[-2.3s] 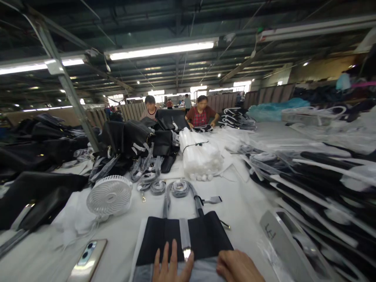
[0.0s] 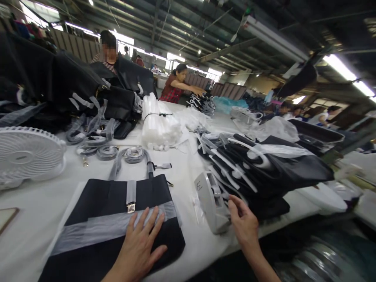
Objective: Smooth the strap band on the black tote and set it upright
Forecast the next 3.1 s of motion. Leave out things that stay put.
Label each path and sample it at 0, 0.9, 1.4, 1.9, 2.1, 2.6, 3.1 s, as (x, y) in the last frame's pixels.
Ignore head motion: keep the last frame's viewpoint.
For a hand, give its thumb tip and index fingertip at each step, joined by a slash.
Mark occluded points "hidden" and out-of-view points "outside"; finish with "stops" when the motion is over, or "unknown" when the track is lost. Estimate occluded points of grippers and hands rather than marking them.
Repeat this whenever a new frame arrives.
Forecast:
small piece of clear tape: (226, 202) (235, 234) (229, 239) (174, 216) (158, 210) stops
right hand: (224, 202)/(222, 197) (241, 232)/(239, 238) (230, 242)/(231, 257) (175, 215)/(179, 225) (159, 208)/(169, 215) (160, 209)/(169, 211) (162, 207)/(174, 206)

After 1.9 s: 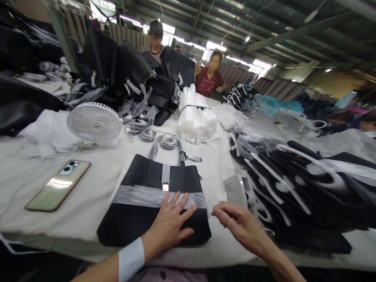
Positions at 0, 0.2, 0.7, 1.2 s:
small piece of clear tape: (211, 209) (192, 199) stops
right hand: (214, 209)/(215, 219) (194, 197)/(203, 207) (192, 198)/(201, 203) (193, 198)/(207, 200)

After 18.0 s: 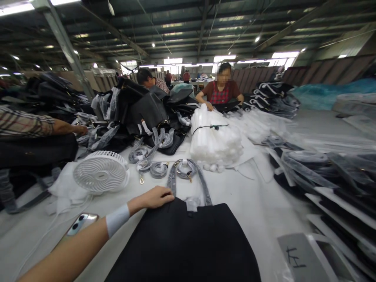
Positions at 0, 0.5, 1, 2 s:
black leather tote bag: (185, 251) (178, 257) (176, 268) (172, 261)
left hand: (175, 195)/(173, 197) (137, 211)/(136, 202) (134, 222)/(132, 207) (141, 225)/(137, 204)

